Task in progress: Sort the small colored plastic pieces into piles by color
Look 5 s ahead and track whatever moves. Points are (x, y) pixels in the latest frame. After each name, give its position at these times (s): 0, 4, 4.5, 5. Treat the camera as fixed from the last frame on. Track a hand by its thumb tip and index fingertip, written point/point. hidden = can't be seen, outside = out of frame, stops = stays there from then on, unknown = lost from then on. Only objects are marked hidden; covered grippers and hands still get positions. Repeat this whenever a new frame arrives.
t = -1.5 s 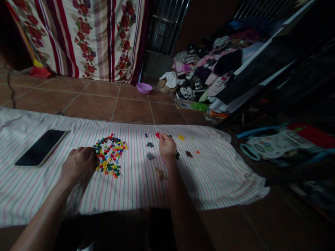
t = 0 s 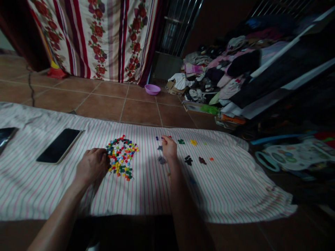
left hand: (105, 153)/(107, 154) (94, 163)/(99, 163) unknown
right hand: (164, 141)/(159, 137) (122, 145)/(115, 143) (121, 146)/(113, 143) (118, 147)/(110, 143)

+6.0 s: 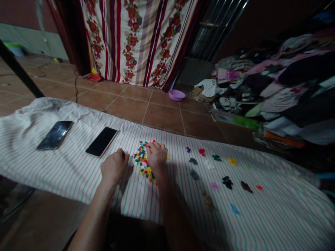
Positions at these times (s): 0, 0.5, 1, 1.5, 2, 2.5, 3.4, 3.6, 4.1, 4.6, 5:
small brown plastic piece: hidden hidden (162, 149) (175, 150) (185, 153) (217, 164) (250, 189) (248, 187) hidden hidden hidden
right hand: (147, 148)/(146, 148) (152, 147)/(148, 144) (164, 151)/(159, 148) (177, 153)/(172, 150) (188, 157)/(181, 153) (219, 167)/(215, 161) (257, 192)/(247, 186) (254, 192)/(245, 185) (256, 182)/(250, 176) (200, 156)/(194, 152) (159, 151)/(151, 146)

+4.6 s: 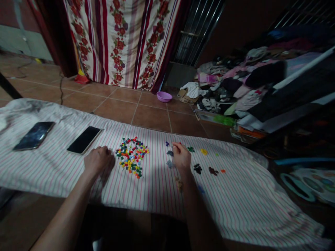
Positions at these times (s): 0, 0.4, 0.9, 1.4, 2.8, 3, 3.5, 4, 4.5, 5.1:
small brown plastic piece: hidden hidden hidden (129, 142) (189, 146) (200, 152) (219, 165) (219, 170) (212, 170) (211, 170)
left hand: (108, 150)/(106, 154) (110, 151)/(108, 155) (108, 152)/(107, 154) (109, 153)/(108, 154) (112, 158)/(110, 156) (112, 158)/(110, 156) (113, 157)/(110, 155) (112, 158)/(110, 155) (112, 156)/(110, 155) (111, 155)/(111, 155)
right hand: (175, 147)/(171, 144) (140, 145)/(133, 142) (132, 147)/(124, 142) (132, 143)/(129, 143) (191, 149)/(187, 146) (203, 154)/(199, 150) (222, 168)/(219, 164) (225, 172)/(221, 168) (217, 171)/(213, 168) (215, 170)/(211, 168)

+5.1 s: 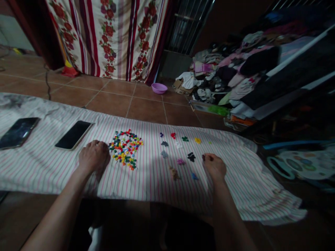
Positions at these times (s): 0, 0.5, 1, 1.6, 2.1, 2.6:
right hand: (207, 157)/(204, 155) (209, 156)/(206, 153) (157, 138)/(154, 137) (125, 144)/(122, 144) (124, 143)/(124, 144) (129, 139)/(127, 140)

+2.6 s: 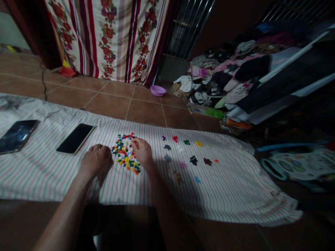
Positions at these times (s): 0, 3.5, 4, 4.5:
right hand: (133, 143)/(130, 143) (224, 165)/(220, 163) (199, 148)/(198, 146) (161, 139)/(159, 137)

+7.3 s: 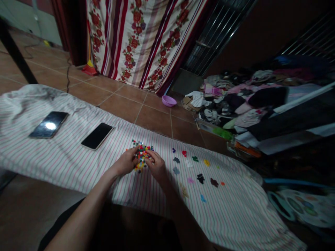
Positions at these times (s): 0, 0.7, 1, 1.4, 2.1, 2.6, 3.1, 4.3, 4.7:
left hand: (137, 160)/(141, 148) (125, 153)/(126, 149) (129, 155)/(133, 152) (128, 154)/(131, 153) (131, 154)/(134, 152) (130, 151)/(134, 150) (133, 153)/(139, 148) (128, 157)/(126, 149) (127, 157)/(126, 149)
right hand: (146, 159)/(144, 152) (133, 146)/(130, 147) (140, 162)/(135, 161) (135, 177)/(129, 170) (154, 169)/(149, 162) (159, 153)/(154, 147) (155, 160)/(150, 152) (154, 160)/(148, 150) (155, 158)/(150, 150)

